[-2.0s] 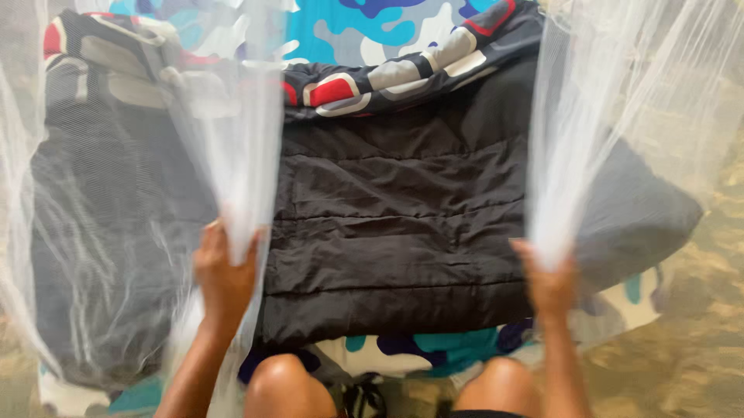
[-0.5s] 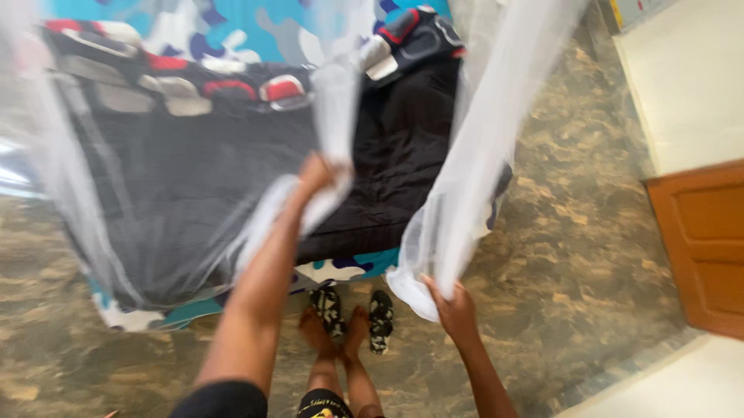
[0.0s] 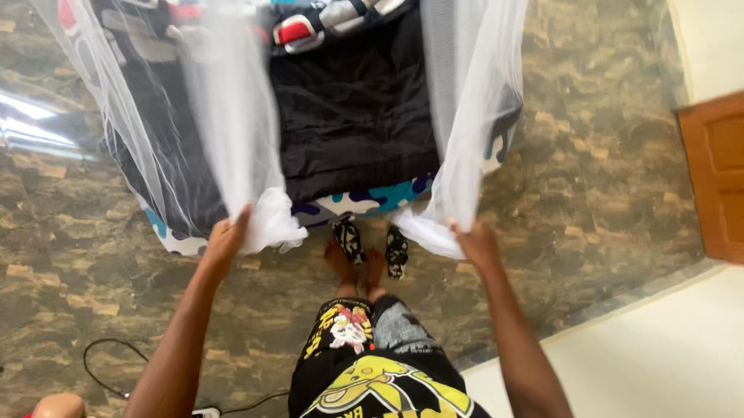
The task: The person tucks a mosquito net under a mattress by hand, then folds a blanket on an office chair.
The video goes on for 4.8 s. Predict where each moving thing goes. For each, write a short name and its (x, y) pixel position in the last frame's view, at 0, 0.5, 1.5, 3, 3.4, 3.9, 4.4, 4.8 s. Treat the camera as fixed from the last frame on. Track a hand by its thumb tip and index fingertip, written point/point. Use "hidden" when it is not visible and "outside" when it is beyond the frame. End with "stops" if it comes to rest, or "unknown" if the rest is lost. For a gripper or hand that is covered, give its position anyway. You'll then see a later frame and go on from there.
white mosquito net: (250, 128) (323, 137) (387, 133) outside outside outside outside outside
left hand: (250, 210)/(258, 232) (361, 318)/(363, 314) (473, 256)/(458, 236) (374, 165)/(356, 162) (317, 202)/(306, 201) (345, 165)/(332, 167) (358, 172)/(348, 175) (379, 177)/(363, 176)
right hand: (452, 226)/(456, 232) (345, 224)/(350, 226) (521, 199)/(518, 198) outside outside unknown

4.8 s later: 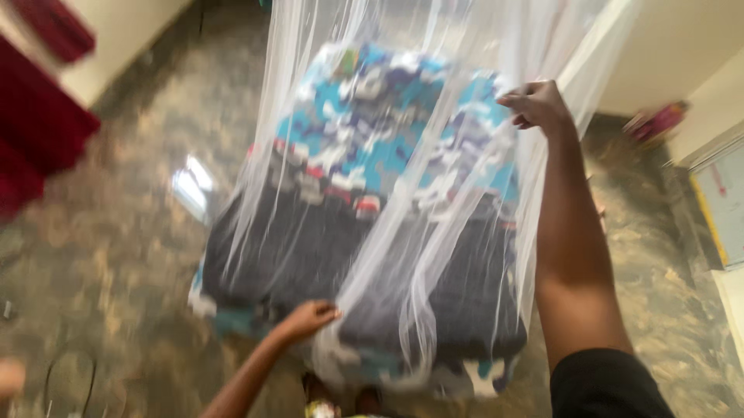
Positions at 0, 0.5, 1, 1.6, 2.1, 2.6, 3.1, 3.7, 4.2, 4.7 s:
white mosquito net: (395, 192) (419, 239) (417, 239) (389, 255) (371, 251) (375, 224) (408, 235) (397, 261) (382, 257) (382, 250)
left hand: (340, 315)/(335, 310) (303, 342)/(300, 343) (296, 347)/(292, 349) (261, 364)/(259, 367) (222, 348)/(221, 352) (211, 378)/(209, 383) (249, 374)/(246, 376) outside (243, 403)/(239, 405) (325, 359)/(321, 353)
right hand: (504, 101)/(509, 105) (497, 192)/(506, 191) (524, 171)/(532, 171) (506, 202)/(509, 201) (387, 291)/(395, 293) (387, 227)/(406, 238) (481, 239)/(489, 251) (488, 205)/(490, 211) (451, 216)/(453, 221) (413, 262)/(413, 268)

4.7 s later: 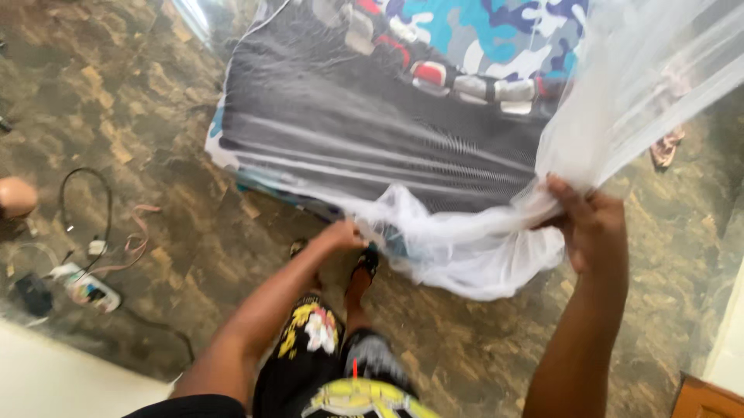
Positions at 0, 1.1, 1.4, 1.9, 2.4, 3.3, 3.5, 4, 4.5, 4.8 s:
white mosquito net: (477, 145) (420, 173) (433, 146) (440, 138) (452, 131) (418, 108) stops
left hand: (367, 244)/(361, 236) (341, 251)/(329, 260) (388, 216)/(374, 189) (427, 193)/(414, 197) (353, 217)/(337, 211) (155, 254)/(162, 255) (82, 260)/(89, 264) (120, 184)/(122, 189) (159, 153)/(154, 154) (178, 158)/(176, 151)
right hand: (559, 187)/(549, 192) (493, 190)/(490, 203) (449, 154)/(446, 178) (520, 165)/(536, 162) (581, 172)/(584, 186) (251, 223)/(266, 223) (218, 215)/(234, 214) (228, 199)/(238, 195) (248, 184)/(256, 185) (234, 185)/(243, 185)

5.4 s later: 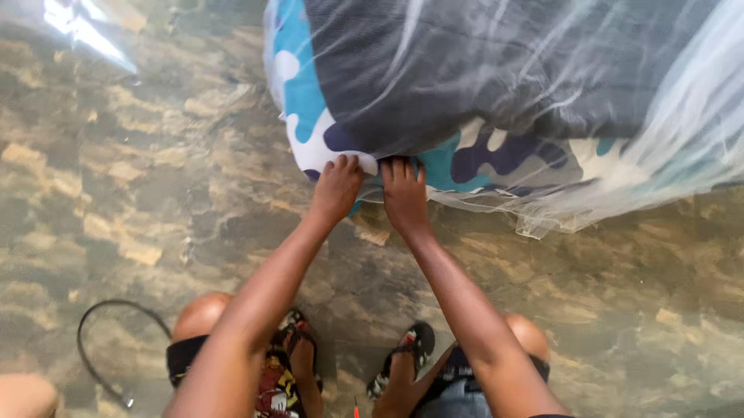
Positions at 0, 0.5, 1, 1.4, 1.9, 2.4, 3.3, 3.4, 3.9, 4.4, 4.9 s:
white mosquito net: (506, 104) (504, 116) (478, 117) (479, 116) (463, 121) (457, 125) (459, 131) (463, 135) (467, 123) (444, 135) (428, 137)
left hand: (353, 180)/(353, 173) (341, 262)/(340, 253) (358, 204)/(357, 189) (390, 122)/(379, 126) (376, 123)/(360, 128) (378, 126)/(363, 128) (376, 122)/(360, 124) (378, 123)/(361, 126) (377, 123)/(360, 125) (378, 121)/(361, 129) (368, 120)/(359, 121)
right hand: (390, 179)/(385, 159) (386, 268)/(384, 268) (412, 215)/(418, 201) (395, 222)/(405, 203) (393, 196)/(406, 183) (332, 223)/(337, 204) (351, 197)/(357, 188) (358, 204)/(364, 194) (470, 196)/(466, 199) (487, 217)/(481, 213) (494, 198)/(487, 193)

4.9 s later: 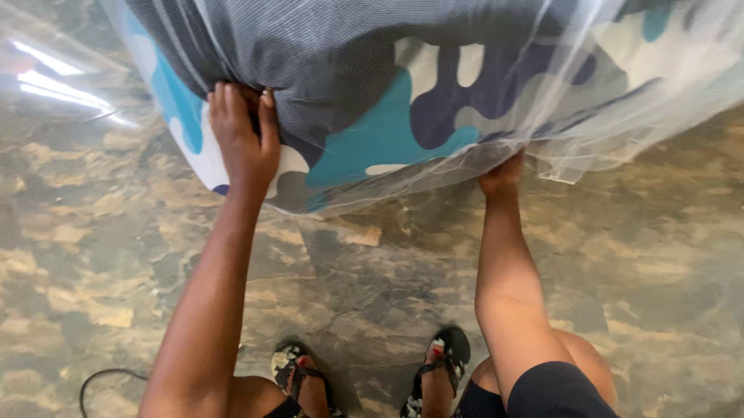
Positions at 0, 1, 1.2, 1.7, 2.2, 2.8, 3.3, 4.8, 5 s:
white mosquito net: (407, 93) (400, 34) (370, 29) (352, 15) (351, 13) (373, 4) (351, 8) (358, 44) (354, 39)
left hand: (263, 95)/(253, 101) (255, 115)/(248, 121) (139, 150)/(157, 143) (253, 142)/(256, 144) (279, 195)/(278, 193) (244, 130)/(265, 129) (235, 131)/(233, 139) (261, 174)/(287, 166) (255, 170)/(287, 164)
right hand: (509, 146)/(498, 142) (324, 91)/(335, 115) (318, 101)/(352, 139) (184, 125)/(209, 135) (189, 123)/(213, 132) (200, 121)/(223, 136) (201, 118)/(224, 129) (190, 121)/(216, 135) (187, 121)/(214, 134)

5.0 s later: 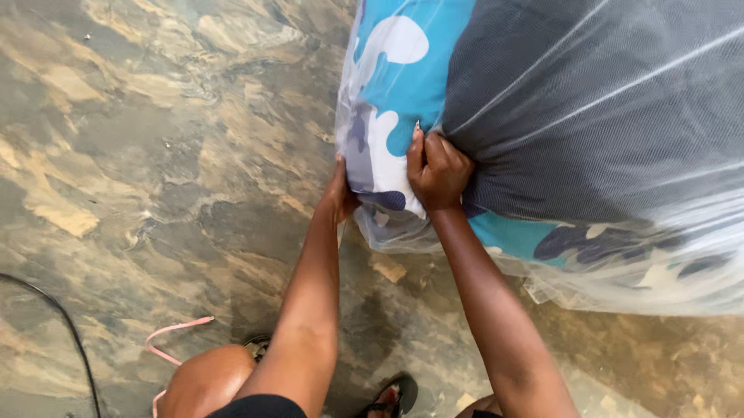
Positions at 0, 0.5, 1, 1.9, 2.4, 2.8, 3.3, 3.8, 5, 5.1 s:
white mosquito net: (541, 151) (556, 149) (540, 168) (576, 140) (580, 136) (588, 134) (605, 123) hidden hidden hidden
left hand: (339, 159)/(357, 166) (345, 161)/(350, 182) (364, 215)/(383, 222) (358, 189)/(357, 192) (330, 104)/(331, 106) (362, 75)/(368, 93) (349, 89)/(336, 97) (350, 201)/(316, 189) unknown
right hand: (418, 131)/(423, 153) (425, 132)/(425, 142) (423, 132)/(427, 152) (421, 135)/(424, 150) (420, 133)/(422, 151) (420, 134)/(425, 155) (419, 133)/(421, 150) (408, 190)/(417, 199) unknown

